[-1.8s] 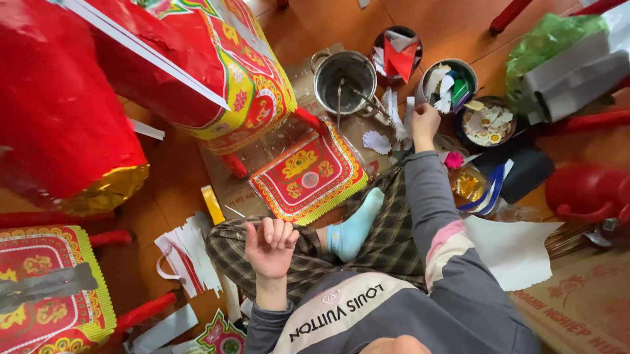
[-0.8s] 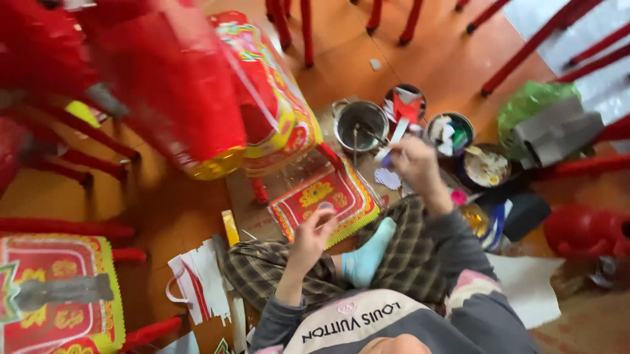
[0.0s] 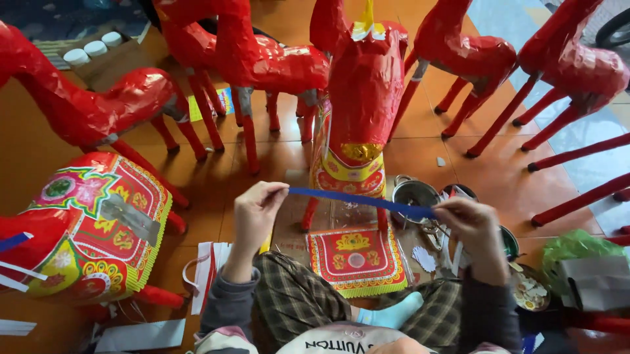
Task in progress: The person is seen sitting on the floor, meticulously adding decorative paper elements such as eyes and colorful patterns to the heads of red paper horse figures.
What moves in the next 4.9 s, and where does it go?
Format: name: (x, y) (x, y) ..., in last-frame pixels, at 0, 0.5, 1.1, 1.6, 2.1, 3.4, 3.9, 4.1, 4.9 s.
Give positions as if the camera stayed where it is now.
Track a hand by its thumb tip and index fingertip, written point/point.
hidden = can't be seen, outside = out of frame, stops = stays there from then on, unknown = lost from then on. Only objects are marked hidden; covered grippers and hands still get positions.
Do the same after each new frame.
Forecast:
blue scalloped paper strip: (359, 200) (389, 164) (379, 131) (390, 135) (377, 146) (350, 150) (354, 148) (355, 148) (369, 142)
left hand: (287, 189)/(290, 190) (258, 164)/(259, 160) (206, 125)/(216, 125) (223, 130)/(231, 133) (292, 129)/(297, 129) (301, 144)/(303, 143) (293, 149)/(298, 146) (294, 150)/(299, 148) (337, 108)/(347, 104)
right hand: (433, 210)/(432, 209) (540, 169)/(536, 168) (538, 151)/(538, 151) (534, 153)/(535, 154) (460, 142)/(458, 140) (387, 104)/(389, 107) (392, 93)/(392, 99) (393, 97)/(394, 104) (391, 105)/(392, 110)

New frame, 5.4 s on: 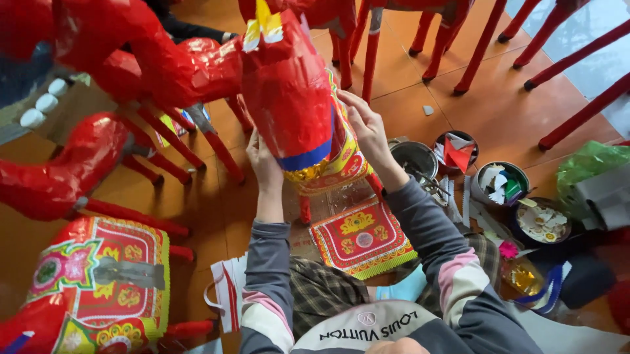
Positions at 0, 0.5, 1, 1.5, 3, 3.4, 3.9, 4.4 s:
white paper fringe tassel: hidden hidden hidden hidden (324, 270) (363, 226) (374, 203) (389, 163)
white paper fringe tassel: hidden hidden hidden hidden (314, 269) (357, 235) (353, 221) (350, 219)
left hand: (261, 124)/(273, 112) (273, 142)/(271, 121) (235, 209)/(232, 204) (236, 265)/(234, 263) (333, 248)/(331, 228) (367, 228)/(364, 211) (352, 217)/(352, 212) (350, 215)/(348, 206)
right hand: (349, 109)/(337, 94) (336, 117)/(321, 104) (384, 191)/(380, 189) (398, 242)/(399, 246) (325, 241)/(323, 234) (362, 223)/(363, 219) (374, 200)/(375, 197) (390, 158)/(390, 157)

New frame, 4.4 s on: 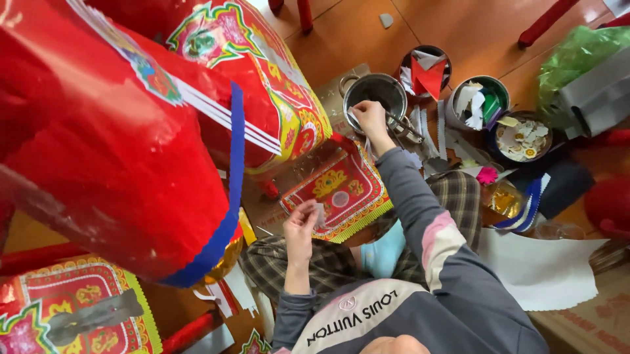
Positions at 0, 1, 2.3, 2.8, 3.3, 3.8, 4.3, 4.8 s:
white paper fringe tassel: (352, 115) (350, 146) (314, 211) (308, 237) (257, 289) (251, 301) (245, 278) (251, 273)
white paper fringe tassel: (319, 215) (318, 222) (318, 227) (228, 246) (165, 284) (186, 302) (206, 318) (229, 300)
left hand: (318, 211)/(313, 200) (316, 215)/(313, 205) (320, 223)/(314, 209) (209, 247)/(196, 234) (129, 309)/(89, 317) (150, 305)/(109, 298) (130, 330)/(83, 319) (163, 315)/(114, 273)
right hand: (352, 109)/(352, 107) (350, 141)/(350, 133) (327, 218)/(313, 223) (315, 215)/(308, 211) (212, 257)/(198, 265) (220, 263)/(198, 263) (248, 257)/(218, 260) (256, 254)/(199, 280)

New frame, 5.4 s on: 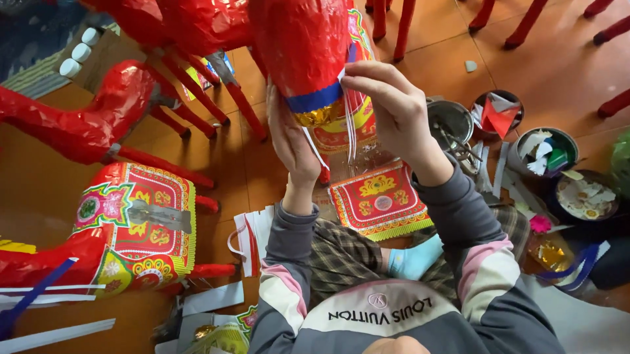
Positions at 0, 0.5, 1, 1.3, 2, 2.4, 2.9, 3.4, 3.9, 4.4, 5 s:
small yellow paper flower: hidden hidden hidden hidden hidden hidden (596, 194) (456, 209) (422, 221) (418, 221) (413, 223)
left hand: (287, 128)/(274, 92) (283, 128)/(271, 97) (319, 174)/(300, 162) (382, 228)/(380, 226) (426, 240)/(414, 249) (427, 239)/(416, 247) (425, 237)/(417, 245) (451, 214)/(452, 211) (423, 221)/(422, 220) (421, 222)/(421, 224) (416, 223)/(415, 226)
right hand: (374, 85)/(345, 82) (379, 94)/(348, 84) (389, 184)/(386, 176) (425, 207)/(426, 206) (588, 197)/(585, 193) (596, 196)/(592, 187) (594, 195)/(594, 193) (462, 205)/(462, 212) (597, 205)/(594, 209) (598, 207)/(592, 211) (587, 211)/(591, 210)

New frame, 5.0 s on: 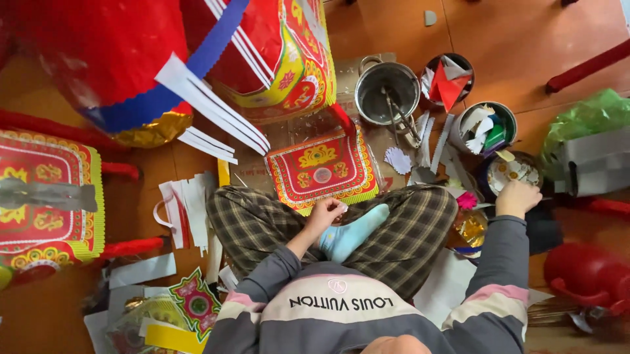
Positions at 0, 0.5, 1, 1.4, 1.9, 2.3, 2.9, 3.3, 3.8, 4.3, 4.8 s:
small yellow paper flower: (343, 207) (329, 205) (314, 202) (303, 200) (305, 194) (303, 197) (305, 159) (298, 160) (294, 162) stops
small yellow paper flower: hidden (506, 188) (393, 110) (363, 88) (359, 84) (358, 91) (306, 158) (302, 158) (302, 161) (301, 157) (297, 158)
left hand: (346, 207)/(345, 210) (333, 206)/(334, 206) (308, 205)/(309, 201) (305, 200)/(306, 197) (306, 198)/(308, 193) (300, 198)/(301, 190) (304, 162)/(305, 154) (299, 165)/(301, 155) (295, 167)/(295, 158) stops
right hand: (510, 193)/(514, 190) (507, 192)/(508, 192) (396, 114)/(398, 103) (366, 88)/(366, 84) (358, 88)/(357, 85) (359, 93)/(360, 88) (312, 164)/(304, 158) (305, 169)/(295, 164) (312, 165)/(303, 160) (303, 167)/(293, 163) (301, 172)/(292, 170)

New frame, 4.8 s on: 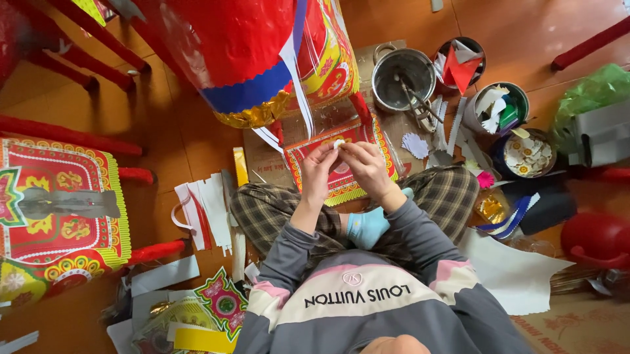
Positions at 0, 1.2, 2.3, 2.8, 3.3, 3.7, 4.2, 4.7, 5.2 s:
small yellow paper flower: (338, 145) (149, 93) hidden hidden hidden hidden hidden hidden hidden
small yellow paper flower: (342, 143) (339, 34) (286, 29) (287, 42) (292, 39) stops
left hand: (339, 150)/(338, 141) (164, 107)/(131, 93) (184, 121)/(159, 81) (192, 131)/(162, 84) (240, 126)/(230, 114) (347, 192)/(346, 183) (353, 189)/(355, 189) (359, 194)/(360, 192) (360, 191)/(361, 188)
right hand: (348, 155)/(338, 154) (349, 42)/(347, 30) (287, 49)/(278, 37) (282, 57)/(276, 44) (369, 120)/(373, 113) (420, 154)/(423, 154) (490, 146)/(492, 143) (478, 121)/(478, 123) (467, 100)/(467, 91)

